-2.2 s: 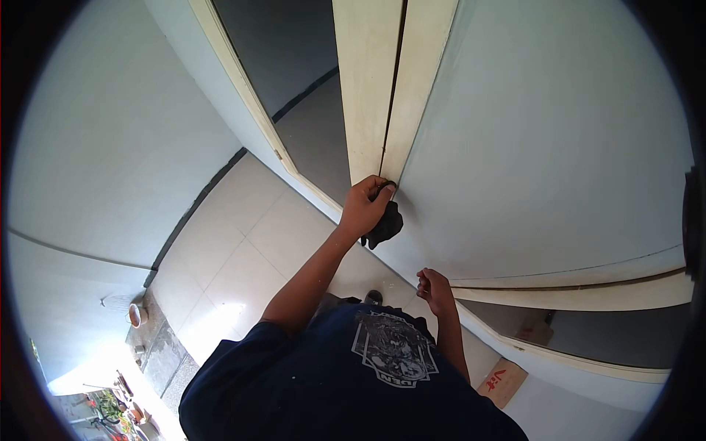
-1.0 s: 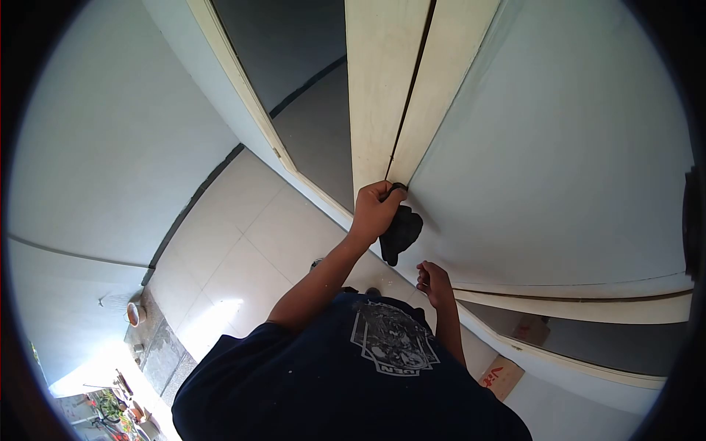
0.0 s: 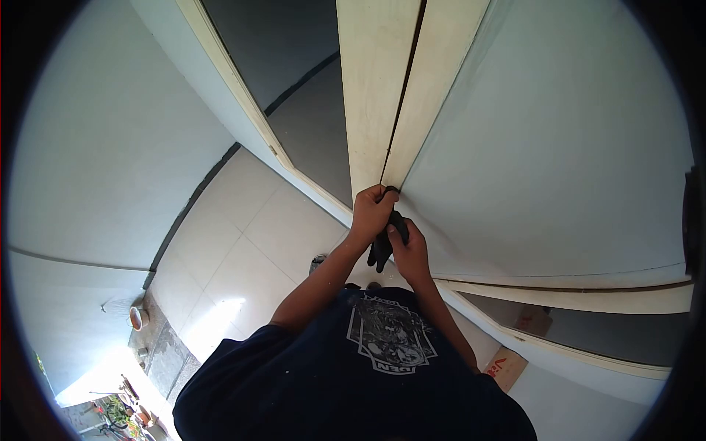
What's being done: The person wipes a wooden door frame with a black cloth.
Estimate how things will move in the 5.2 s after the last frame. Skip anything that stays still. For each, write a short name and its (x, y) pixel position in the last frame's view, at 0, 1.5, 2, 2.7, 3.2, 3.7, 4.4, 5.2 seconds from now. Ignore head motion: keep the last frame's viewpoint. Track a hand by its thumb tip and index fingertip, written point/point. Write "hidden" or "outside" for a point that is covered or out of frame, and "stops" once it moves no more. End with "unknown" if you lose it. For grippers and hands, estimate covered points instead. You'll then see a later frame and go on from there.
black cloth: (388, 230) (378, 217) (377, 225) (391, 225) (384, 231) stops
left hand: (396, 192)/(396, 201) (383, 179)/(385, 189) (382, 187)/(383, 197) (394, 189)/(394, 198) (388, 194)/(390, 204) stops
right hand: (391, 226)/(391, 222) (379, 213)/(380, 208) (379, 219)/(381, 215) (390, 219)/(390, 214) (385, 220)/(386, 218) stops

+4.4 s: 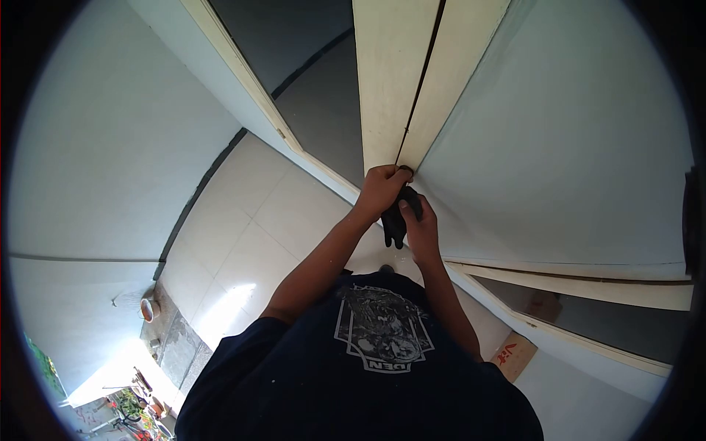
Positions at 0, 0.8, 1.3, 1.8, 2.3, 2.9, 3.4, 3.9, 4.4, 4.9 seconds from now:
left hand: (407, 174)/(407, 183) (403, 176)/(406, 184) (410, 177)/(413, 184) (412, 175)/(414, 183) (410, 178)/(411, 187) (404, 186)/(404, 193) (402, 188)/(400, 195) (395, 180)/(394, 187) stops

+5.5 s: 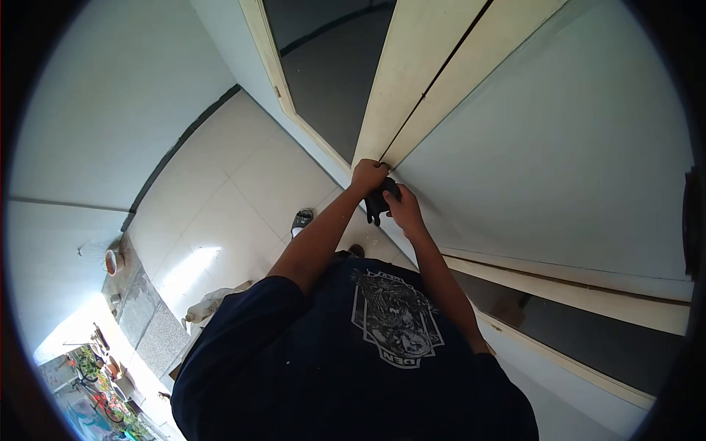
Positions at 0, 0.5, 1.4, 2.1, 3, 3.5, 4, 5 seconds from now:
black cloth: (379, 197) (383, 197) (394, 194) (379, 201) (394, 187) (414, 185) (384, 200) (363, 193)
left hand: (387, 164)/(382, 171) (387, 168)/(384, 175) (394, 156)/(393, 164) (383, 170)/(380, 178) (390, 151)/(388, 159) (410, 150)/(408, 161) (394, 164)/(395, 173) (354, 209)/(370, 192)
right hand: (385, 191)/(387, 187) (387, 191)/(389, 187) (398, 191)/(397, 185) (386, 200)/(385, 195) (404, 193)/(400, 185) (405, 196)/(401, 192) (397, 195)/(395, 196) (396, 190)/(393, 188)

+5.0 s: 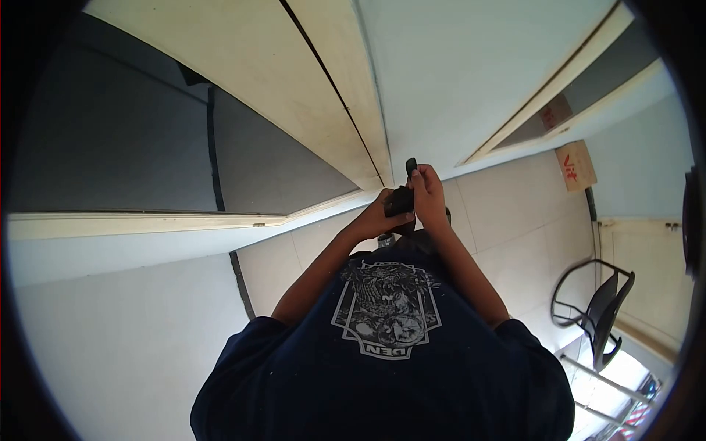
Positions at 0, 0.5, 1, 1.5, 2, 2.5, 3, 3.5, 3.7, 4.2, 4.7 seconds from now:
black cloth: (400, 201) (374, 175) (368, 171) (363, 173) (341, 159) (342, 151) (346, 159) (346, 156) (346, 160) (351, 171) (352, 169)
left hand: (412, 217)/(401, 192) (387, 194)/(381, 178) (375, 196)/(375, 192) (376, 227)/(374, 226) (376, 232)/(379, 227) (376, 230)/(382, 225) (372, 224)/(378, 219) (372, 222)/(377, 219) (371, 222)/(376, 218) (372, 221)/(377, 219) (366, 212)/(372, 214)
right hand: (413, 170)/(409, 172) (383, 142)/(381, 143) (382, 133)/(378, 136) (376, 130)/(374, 133) (362, 121)/(358, 125) (363, 114)/(359, 121) (359, 116)/(357, 126) (357, 107)/(355, 117) (360, 113)/(357, 123) (361, 123)/(359, 132) (362, 125)/(358, 136)

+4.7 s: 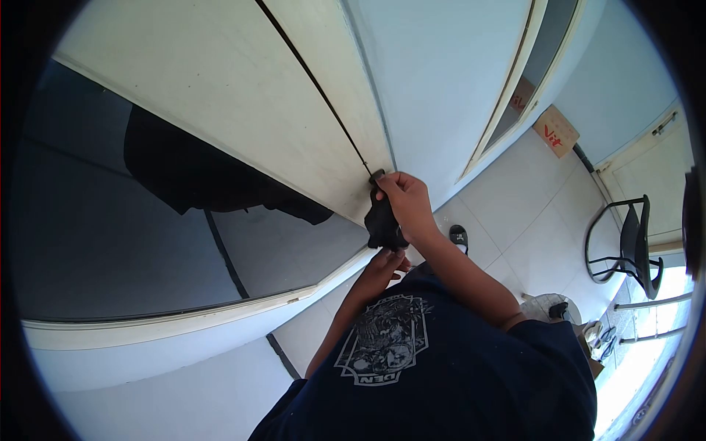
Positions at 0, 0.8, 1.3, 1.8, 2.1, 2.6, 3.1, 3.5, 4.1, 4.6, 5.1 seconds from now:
black cloth: (383, 217) (372, 196) (384, 187) (389, 182) (408, 240) (414, 246) (393, 233) stops
left hand: (402, 252)/(406, 253) (402, 241)/(409, 244) (410, 241)/(418, 243) (419, 238)/(426, 241) (422, 252)/(423, 244) (413, 261)/(404, 247) (406, 243)/(399, 241) (404, 243)/(399, 240) (394, 245)/(392, 233) (394, 238)/(395, 232) (389, 235)/(393, 232)
right hand: (379, 174)/(378, 186) (370, 140)/(369, 162) (381, 117)/(378, 147) (378, 116)/(377, 144) (393, 195)/(395, 212) (412, 219)/(410, 222) (402, 209)/(399, 211) (400, 206)/(397, 208) stops

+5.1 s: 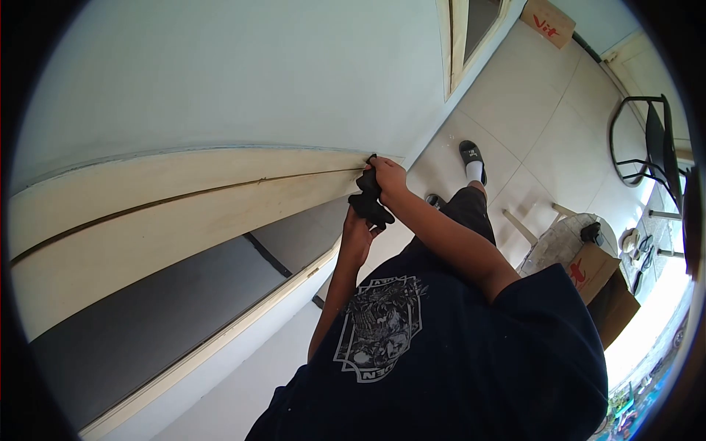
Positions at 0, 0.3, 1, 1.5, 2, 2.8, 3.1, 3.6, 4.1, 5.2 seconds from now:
black cloth: (370, 195) (366, 200) (365, 197) (360, 200) (367, 197) (367, 198) (370, 197) (372, 199) (391, 214) (404, 200)
left hand: (363, 205)/(370, 196) (363, 210)/(369, 199) (358, 212)/(366, 200) (354, 211)/(364, 201) (360, 213)/(372, 204) (362, 213)/(372, 206) (363, 212)/(371, 204) (367, 223)/(371, 211) (373, 232)/(382, 225) (370, 215)/(368, 208)
right hand: (369, 157)/(366, 160) (368, 160)/(365, 161) (368, 155)/(365, 157) (366, 155)/(363, 158) (370, 154)/(366, 155) (369, 156)/(366, 159) (371, 155)/(368, 157) (372, 156)/(371, 155) (385, 176)/(383, 178) (385, 174)/(383, 172)

